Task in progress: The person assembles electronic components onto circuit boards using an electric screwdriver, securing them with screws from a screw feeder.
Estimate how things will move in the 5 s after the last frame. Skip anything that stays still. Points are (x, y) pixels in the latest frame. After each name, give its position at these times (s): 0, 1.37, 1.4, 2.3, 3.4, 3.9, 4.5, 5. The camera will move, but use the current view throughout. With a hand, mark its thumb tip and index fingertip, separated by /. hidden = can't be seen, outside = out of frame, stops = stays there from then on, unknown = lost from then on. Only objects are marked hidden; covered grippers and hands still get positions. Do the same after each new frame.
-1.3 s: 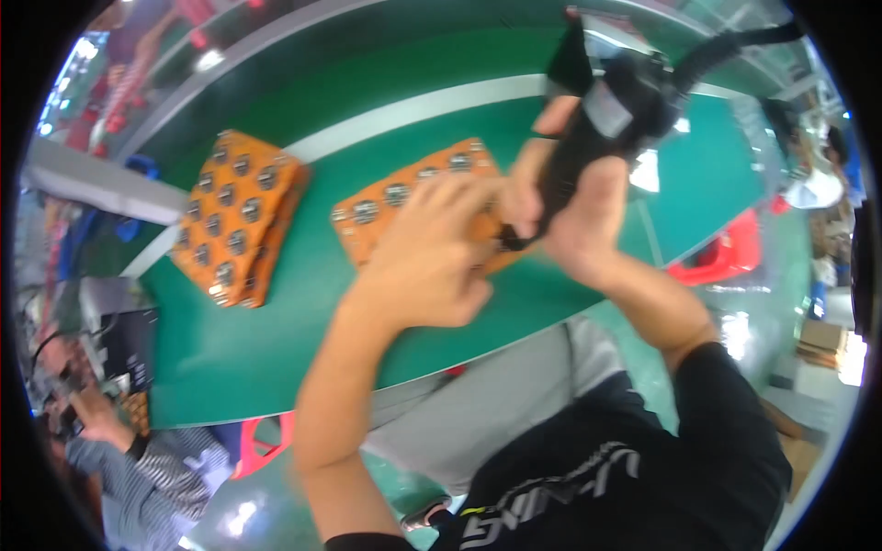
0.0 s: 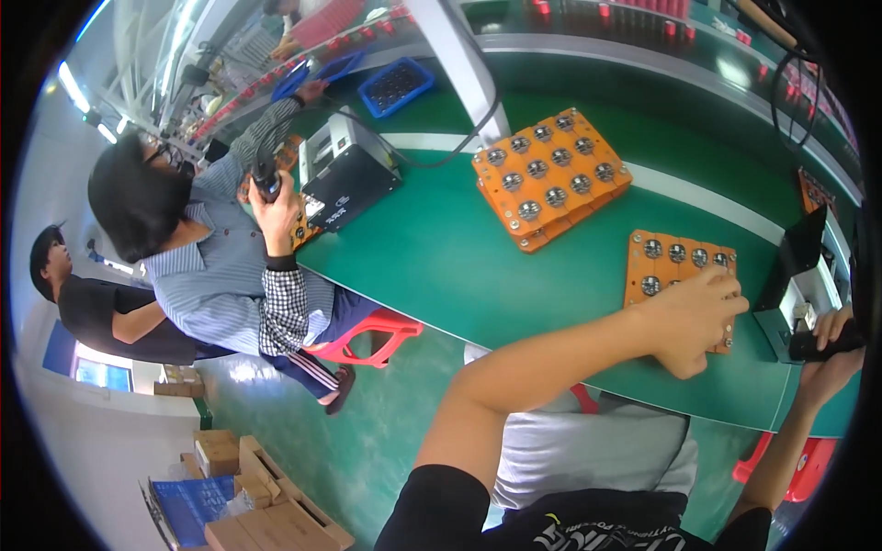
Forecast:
black electric screwdriver: (831, 342) (846, 333) (841, 333) (790, 281) hidden (796, 309) (792, 304) (782, 282)
left hand: (695, 357)/(705, 336) (674, 303)/(694, 301) (672, 311)/(694, 312) (659, 340)/(681, 330) (660, 341)/(678, 335) (664, 333)/(682, 328) (664, 337)/(683, 331) (662, 343)/(679, 333)

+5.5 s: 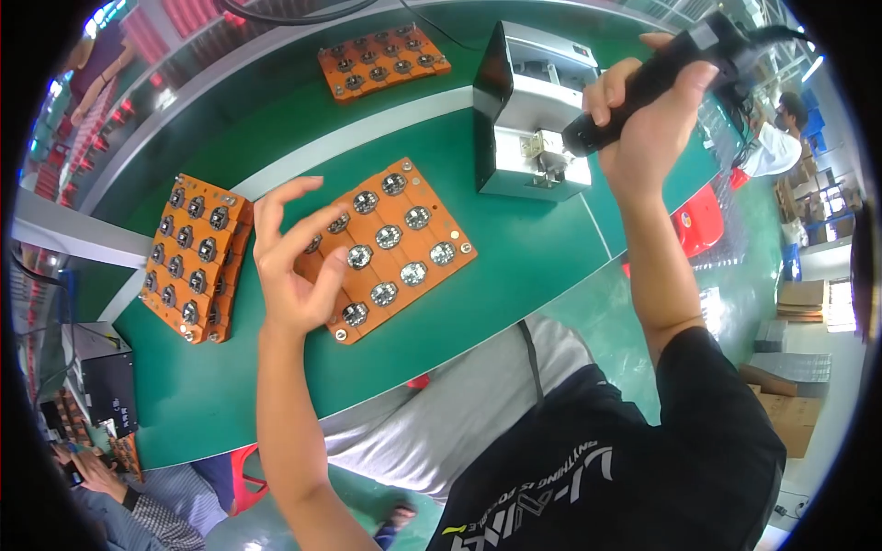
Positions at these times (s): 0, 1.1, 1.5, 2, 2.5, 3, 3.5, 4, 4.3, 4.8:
black electric screwdriver: (653, 83) (427, 203) (418, 216) (347, 167) (668, 74) (633, 85) (640, 88) (658, 94) (632, 96) (425, 173)
left hand: (340, 259)/(346, 216) (370, 285)/(325, 192) (369, 288)/(328, 196) (356, 295)/(333, 204) (365, 296)/(341, 190) (365, 298)/(338, 197) (363, 295)/(336, 199) (366, 293)/(340, 196) (363, 295)/(336, 199) (370, 289)/(340, 196)
right hand: (718, 75)/(640, 39) (471, 246)/(382, 165) (433, 278)/(367, 185) (317, 204)/(323, 153) (732, 68)/(651, 31) (676, 65)/(603, 56) (713, 69)/(624, 38) (723, 79)/(646, 49) (696, 71)/(621, 55) (501, 157)/(376, 143)

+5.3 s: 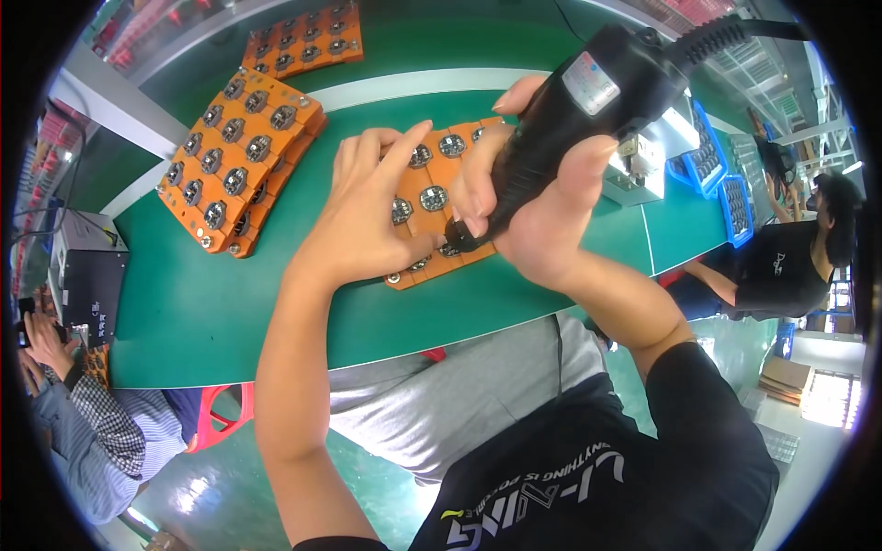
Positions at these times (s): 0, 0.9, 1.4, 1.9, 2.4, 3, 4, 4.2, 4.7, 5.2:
black electric screwdriver: (565, 132) (748, 130) (712, 124) (550, 148) (485, 158) (631, 136) (613, 154) (523, 149) (432, 135) (646, 119)
left hand: (427, 236)/(428, 131) (420, 240)/(426, 129) (400, 248)/(414, 128) (398, 242)/(420, 131) (398, 239)/(421, 134) (400, 254)/(427, 139) (397, 250)/(425, 142) (394, 247)/(425, 143) (390, 253)/(423, 151) (399, 251)/(425, 152)
right hand: (640, 153)/(497, 103) (805, 145)/(741, 83) (760, 110)/(705, 89) (652, 202)/(479, 87) (494, 224)/(420, 130) (709, 167)/(588, 62) (710, 183)/(550, 85) (602, 176)/(452, 111) (350, 196)/(353, 133) (717, 158)/(582, 49)

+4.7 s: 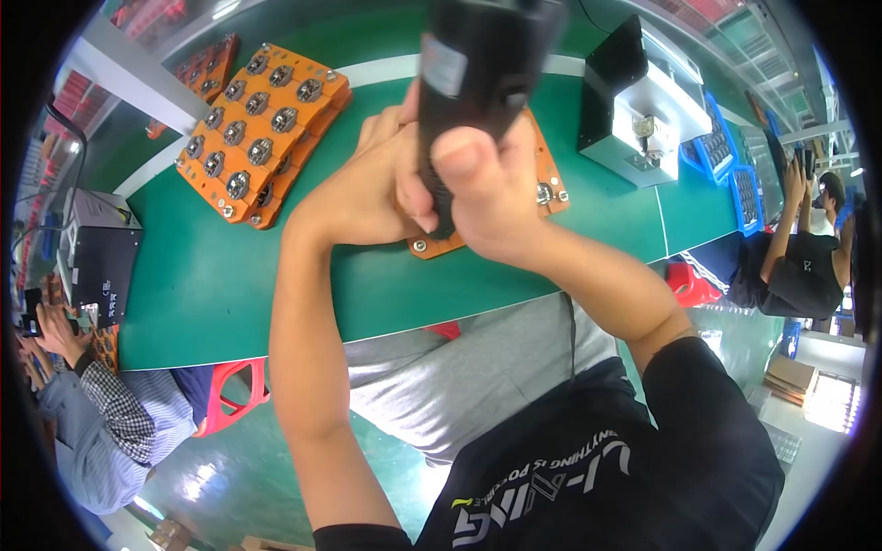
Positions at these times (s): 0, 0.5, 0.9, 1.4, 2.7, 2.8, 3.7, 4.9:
black electric screwdriver: (471, 99) (664, 95) (747, 113) (715, 128) (597, 64) (585, 61) (757, 116) (642, 84)
left hand: (413, 227)/(447, 128) (424, 223)/(451, 127) (515, 138)/(496, 92) (506, 157)/(497, 107) (510, 178)/(502, 109) (507, 178)/(499, 112) (508, 174)/(498, 102) (503, 176)/(487, 104)
right hand: (394, 150)/(393, 97) (727, 128)/(603, 33) (790, 116)/(747, 83) (776, 143)/(696, 83) (588, 52)/(560, 54) (571, 51)/(554, 54) (775, 106)/(740, 83) (682, 78)/(592, 58)

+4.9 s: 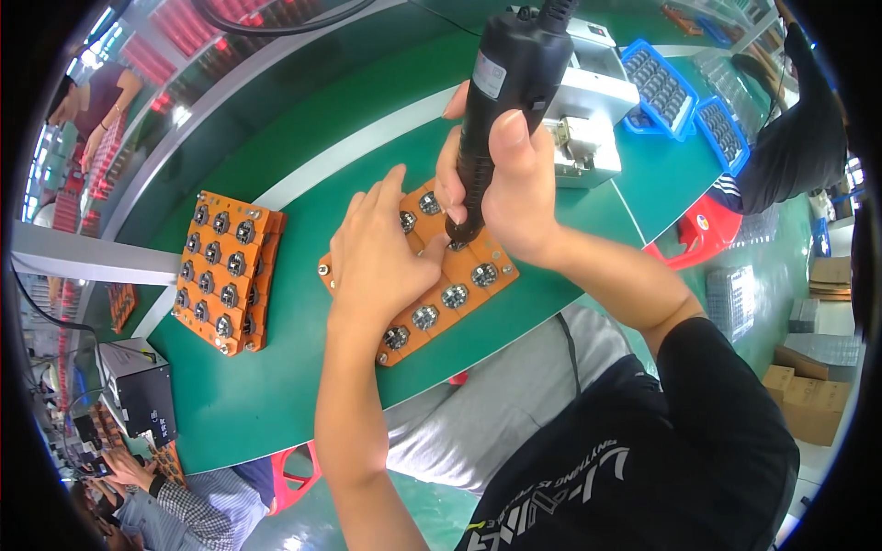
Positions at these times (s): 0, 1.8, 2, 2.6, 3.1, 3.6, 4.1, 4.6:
black electric screwdriver: (496, 121) (625, 90) (478, 127) (411, 136) (655, 65) (634, 74) (460, 141) (378, 162)
left hand: (435, 242)/(397, 178) (399, 257)/(375, 198) (413, 259)/(382, 201) (412, 259)/(389, 204) (411, 257)/(385, 202) (406, 260)/(381, 204) (409, 260)/(385, 203) (399, 261)/(386, 230)
right hand: (522, 100)/(447, 108) (706, 88)/(566, 50) (507, 153)/(417, 118) (372, 152)/(370, 138) (714, 49)/(616, 13) (683, 38)/(606, 40) (510, 140)/(409, 129) (356, 201)/(344, 182)

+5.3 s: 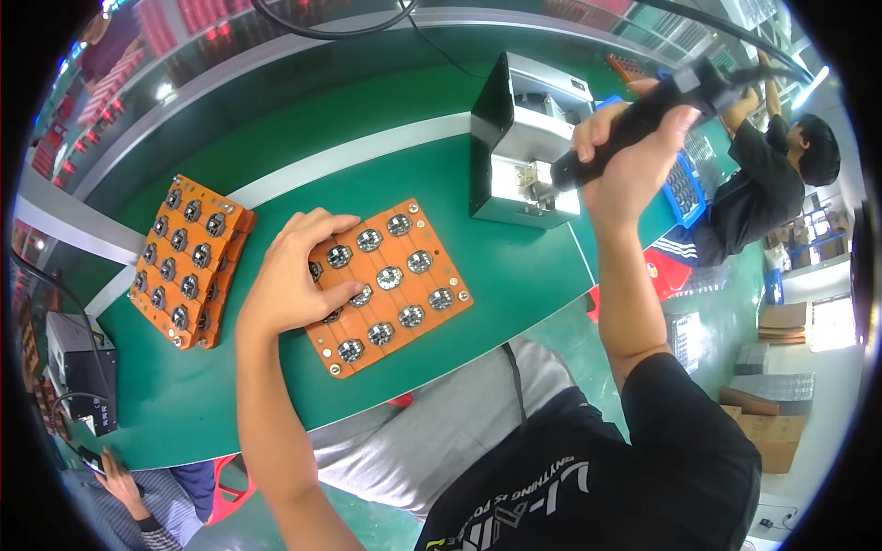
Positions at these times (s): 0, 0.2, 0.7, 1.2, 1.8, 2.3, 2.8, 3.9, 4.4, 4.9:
black electric screwdriver: (644, 121) (624, 123) (488, 173) (385, 194) (319, 178) (644, 125) (616, 133) (302, 204) (650, 142) (600, 131)
left hand: (354, 286)/(354, 228) (343, 292)/(351, 230) (343, 291)/(352, 228) (345, 286)/(345, 249) (342, 291)/(338, 252) (346, 291)/(353, 230) (348, 289)/(357, 225) (326, 290)/(337, 260) (345, 292)/(356, 227) (333, 295)/(342, 231)
right hand: (698, 112)/(629, 86) (679, 106)/(621, 92) (567, 201)/(434, 138) (402, 238)/(346, 176) (283, 206)/(289, 174) (708, 116)/(634, 80) (675, 103)/(601, 91) (265, 248)/(276, 208) (717, 138)/(646, 96) (643, 98)/(579, 97)

